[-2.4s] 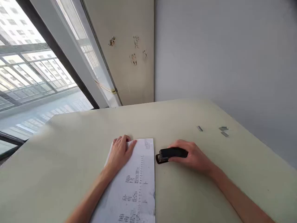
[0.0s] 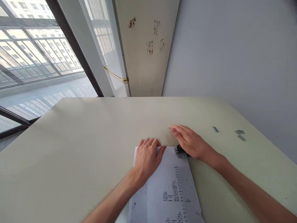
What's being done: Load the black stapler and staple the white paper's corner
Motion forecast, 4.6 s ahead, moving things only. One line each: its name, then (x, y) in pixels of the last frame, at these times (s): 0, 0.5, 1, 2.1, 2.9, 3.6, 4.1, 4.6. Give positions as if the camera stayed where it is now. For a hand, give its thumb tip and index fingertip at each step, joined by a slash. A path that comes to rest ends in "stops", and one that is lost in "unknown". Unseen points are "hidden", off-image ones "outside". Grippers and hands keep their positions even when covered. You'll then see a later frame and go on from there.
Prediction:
black stapler: (182, 149) (179, 151) (178, 151) (191, 151) (196, 150) (188, 151) (189, 149) (187, 148)
white printed paper: (163, 186) (163, 186) (163, 186) (163, 186) (163, 186) (163, 186) (151, 177) (150, 171)
left hand: (164, 145)/(160, 151) (164, 146)/(160, 151) (164, 146)/(160, 151) (165, 147)/(160, 152) (164, 148)/(160, 152) (158, 144)/(153, 148) (149, 137)/(146, 142) (144, 134)/(141, 135)
right hand: (173, 129)/(169, 134) (169, 130)/(168, 138) (169, 130)/(168, 138) (168, 133)/(166, 135) (165, 136)/(165, 131) (184, 132)/(176, 135) (196, 133)/(188, 143) (196, 133)/(187, 144)

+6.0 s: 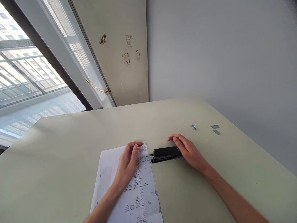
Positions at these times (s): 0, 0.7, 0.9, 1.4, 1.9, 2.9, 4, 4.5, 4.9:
black stapler: (167, 154) (171, 145) (172, 144) (175, 152) (172, 146) (154, 143) (157, 137) (156, 140) (156, 140)
white printed paper: (125, 185) (125, 185) (129, 185) (194, 183) (214, 177) (201, 166) stops
strip of silver staples: hidden hidden hidden hidden hidden hidden (131, 152) (139, 156) (145, 156)
left hand: (137, 145)/(142, 145) (132, 170)/(134, 156) (127, 184)/(129, 159) (187, 161)/(186, 145) (195, 151)/(194, 143) (126, 130)/(136, 129) (130, 136)/(135, 137) (136, 139)/(143, 140) (141, 140)/(151, 143)
right hand: (175, 138)/(169, 141) (169, 149)/(169, 144) (170, 148)/(169, 143) (174, 158)/(173, 152) (170, 151)/(170, 145) (152, 143)/(152, 142) (156, 139)/(160, 135) (144, 155)/(140, 148) (149, 155)/(145, 154)

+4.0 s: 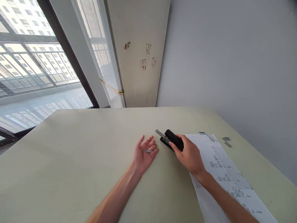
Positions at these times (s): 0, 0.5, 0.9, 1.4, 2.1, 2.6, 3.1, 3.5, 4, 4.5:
black stapler: (172, 140) (170, 143) (170, 143) (170, 143) (170, 143) (170, 143) (170, 143) (172, 144) (157, 144) (123, 124)
white printed paper: (218, 173) (218, 173) (218, 173) (218, 173) (218, 173) (219, 173) (227, 172) (227, 172) (227, 172) (208, 174)
strip of silver staples: (148, 151) (156, 156) (164, 156) (200, 158) (242, 161) stops
left hand: (146, 136)/(152, 137) (153, 140)/(159, 141) (158, 140)/(169, 144) (162, 141)/(168, 147) (168, 145)/(172, 151) (181, 159)/(183, 166) (184, 154)/(182, 142) (158, 131)/(155, 125) (153, 149)/(149, 134) (122, 128)/(115, 123)
right hand: (172, 142)/(175, 139) (162, 155)/(158, 148) (168, 155)/(164, 154) (238, 155)/(238, 158) (196, 141)/(196, 131) (205, 139)/(201, 134) (199, 142)/(194, 143) (180, 158)/(177, 147) (174, 154)/(167, 141) (204, 150)/(200, 140)

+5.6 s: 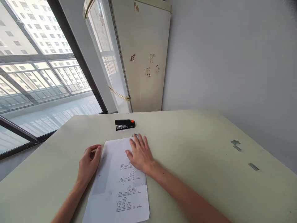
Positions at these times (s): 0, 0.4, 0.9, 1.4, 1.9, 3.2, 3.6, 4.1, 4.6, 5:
black stapler: (125, 125) (125, 125) (125, 125) (125, 125) (125, 125) (126, 121) (130, 116) (181, 148) (188, 156) (182, 157)
white printed paper: (120, 178) (125, 159) stops
left hand: (101, 147)/(102, 147) (98, 145)/(98, 145) (102, 140)/(101, 140) (101, 141)/(101, 141) (102, 140)/(101, 141) (127, 121)/(125, 118) (129, 118)/(128, 114) (180, 150)/(179, 144) (187, 159)/(188, 151) (171, 163)/(171, 149)
right hand: (125, 151)/(128, 140) (153, 144)/(150, 137) (188, 143)/(185, 145) (187, 144)/(184, 147) (187, 146)/(184, 148) (186, 144)/(182, 146) (186, 144)/(182, 146) (194, 136)/(189, 138) (191, 138)/(187, 140) (191, 141)/(186, 143)

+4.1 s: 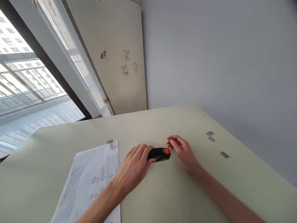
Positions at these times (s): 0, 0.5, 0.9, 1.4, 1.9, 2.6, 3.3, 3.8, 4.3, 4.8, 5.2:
black stapler: (157, 154) (165, 162) (161, 163) (162, 164) (161, 163) (162, 161) stops
strip of silver staples: (110, 141) (110, 141) (110, 141) (110, 141) (110, 141) (110, 142) (132, 152) (141, 160) (140, 162) stops
left hand: (155, 158)/(155, 151) (164, 166)/(165, 156) (150, 172)/(148, 156) (151, 170)/(150, 168) (143, 169)/(145, 169) (108, 141)/(107, 139) (129, 151)/(132, 150) (139, 162)/(142, 159) (139, 164)/(141, 161) (140, 165)/(142, 163) (141, 165)/(142, 164)
right hand: (170, 139)/(167, 141) (168, 141)/(165, 143) (168, 144)/(164, 146) (171, 143)/(165, 145) (158, 169)/(157, 163) (160, 165)/(161, 160) stops

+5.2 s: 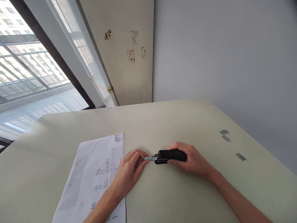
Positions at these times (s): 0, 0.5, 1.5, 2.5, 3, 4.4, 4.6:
black stapler: (171, 156) (171, 156) (174, 167) (168, 171) (167, 171) (167, 168) (168, 164)
white printed paper: (94, 175) (94, 175) (94, 175) (94, 175) (94, 175) (125, 207) (132, 206)
strip of silver staples: (148, 159) (150, 159) (157, 176) hidden hidden hidden hidden
left hand: (147, 160)/(148, 159) (148, 162)/(149, 158) (155, 179)/(151, 178) (155, 173)/(149, 174) (156, 177)/(151, 172) (134, 157)/(133, 160) (138, 158)/(136, 162)
right hand: (169, 161)/(169, 155) (168, 161)/(169, 155) (174, 176)/(169, 165) (166, 181)/(162, 166) (166, 181)/(164, 170) (163, 177)/(162, 166) (163, 173)/(162, 163)

